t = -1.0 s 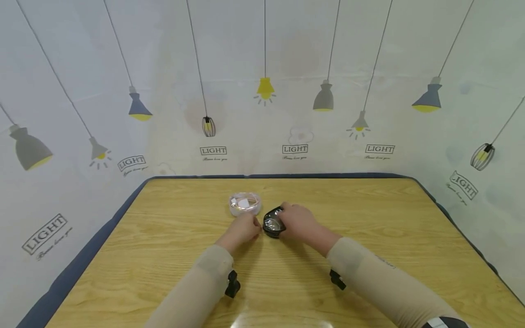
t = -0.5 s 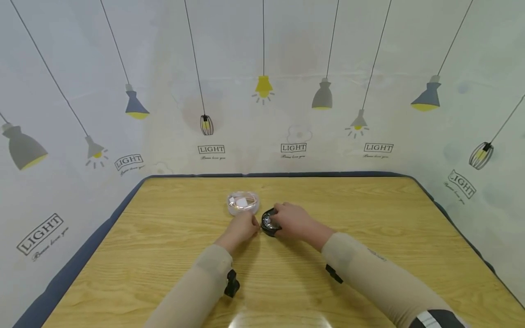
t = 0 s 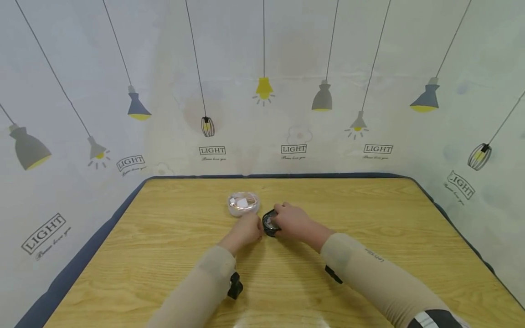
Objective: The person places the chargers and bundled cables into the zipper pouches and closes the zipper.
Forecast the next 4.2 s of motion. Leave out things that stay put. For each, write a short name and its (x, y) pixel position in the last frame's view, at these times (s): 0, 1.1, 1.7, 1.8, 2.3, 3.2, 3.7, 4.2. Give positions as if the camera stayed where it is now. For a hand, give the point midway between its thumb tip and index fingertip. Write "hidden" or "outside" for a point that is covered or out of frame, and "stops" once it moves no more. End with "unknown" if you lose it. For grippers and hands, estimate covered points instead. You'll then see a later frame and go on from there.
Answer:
left hand: (261, 231) (264, 225) (263, 223) (262, 223) (262, 223) (268, 223) stops

